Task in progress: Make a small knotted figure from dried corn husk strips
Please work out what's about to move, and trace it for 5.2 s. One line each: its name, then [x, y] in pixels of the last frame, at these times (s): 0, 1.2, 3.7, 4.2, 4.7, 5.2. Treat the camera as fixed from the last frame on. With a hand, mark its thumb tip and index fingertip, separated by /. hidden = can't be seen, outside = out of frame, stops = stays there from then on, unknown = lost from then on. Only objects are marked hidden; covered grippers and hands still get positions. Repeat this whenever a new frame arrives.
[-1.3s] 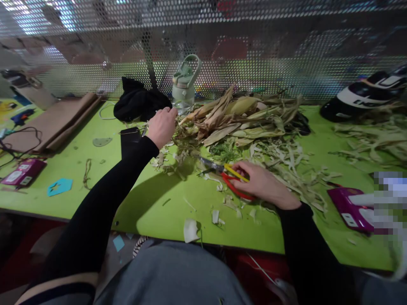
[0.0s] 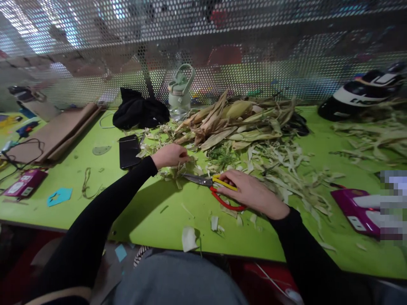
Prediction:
narrow pale husk strip: hidden hidden hidden [222, 159] [184, 150] [197, 153]
left hand: [186, 156]/[185, 156] [196, 149]/[199, 142] [189, 182]/[194, 177] [207, 161]/[205, 166] [202, 158]/[202, 147] [203, 159]/[201, 159]
right hand: [216, 187]/[221, 184] [216, 181]/[222, 183] [241, 156]/[245, 157] [222, 170]/[223, 168] [201, 160]/[204, 165] [200, 162]/[204, 168]

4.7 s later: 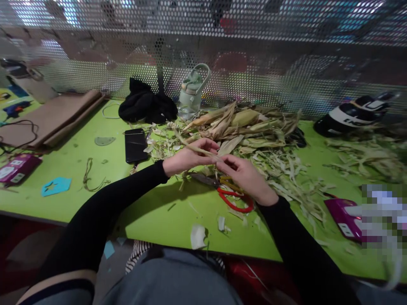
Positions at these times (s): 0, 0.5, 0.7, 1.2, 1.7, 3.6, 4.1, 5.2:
narrow pale husk strip: [198, 150] [210, 154] [209, 155] [214, 168] hidden hidden hidden hidden
broad pale husk leaf: [229, 145] [229, 145] [229, 145] [229, 145] [229, 145] [209, 137] [189, 128] hidden
brown dried husk cluster: [219, 124] [219, 124] [219, 124] [219, 124] [219, 124] [219, 124] [219, 124] [201, 139]
left hand: [218, 160]/[218, 149] [217, 161]/[214, 161] [213, 163]/[215, 157] [216, 169]/[218, 162] [180, 147]/[181, 148] [205, 154]/[201, 160] [187, 137]/[183, 143] [185, 143]/[186, 139]
right hand: [216, 161]/[216, 167] [214, 164]/[215, 170] [213, 163]/[216, 165] [214, 164]/[215, 169] [226, 161]/[228, 163] [205, 172]/[197, 168] [229, 148]/[228, 143] [222, 152]/[218, 152]

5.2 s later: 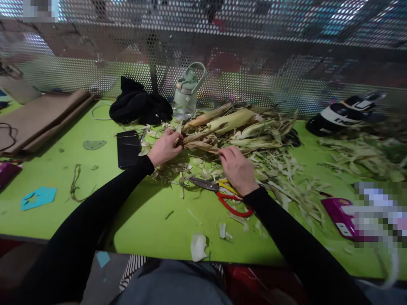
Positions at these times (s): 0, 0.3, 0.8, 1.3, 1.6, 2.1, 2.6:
brown dried husk cluster: [197, 141] [199, 142] [183, 117] [173, 113] [167, 110] [200, 115] [206, 121]
long tan husk piece: hidden hidden [207, 134] [204, 134] [212, 146] [216, 149] [217, 149]
left hand: [180, 145]/[182, 141] [179, 146]/[182, 142] [171, 134]/[173, 132] unknown
right hand: [219, 154]/[215, 154] [225, 151]/[221, 150] [232, 151]/[235, 139] [213, 140]/[216, 141] [229, 137]/[229, 139] [228, 143]/[233, 136] [223, 140]/[219, 137]

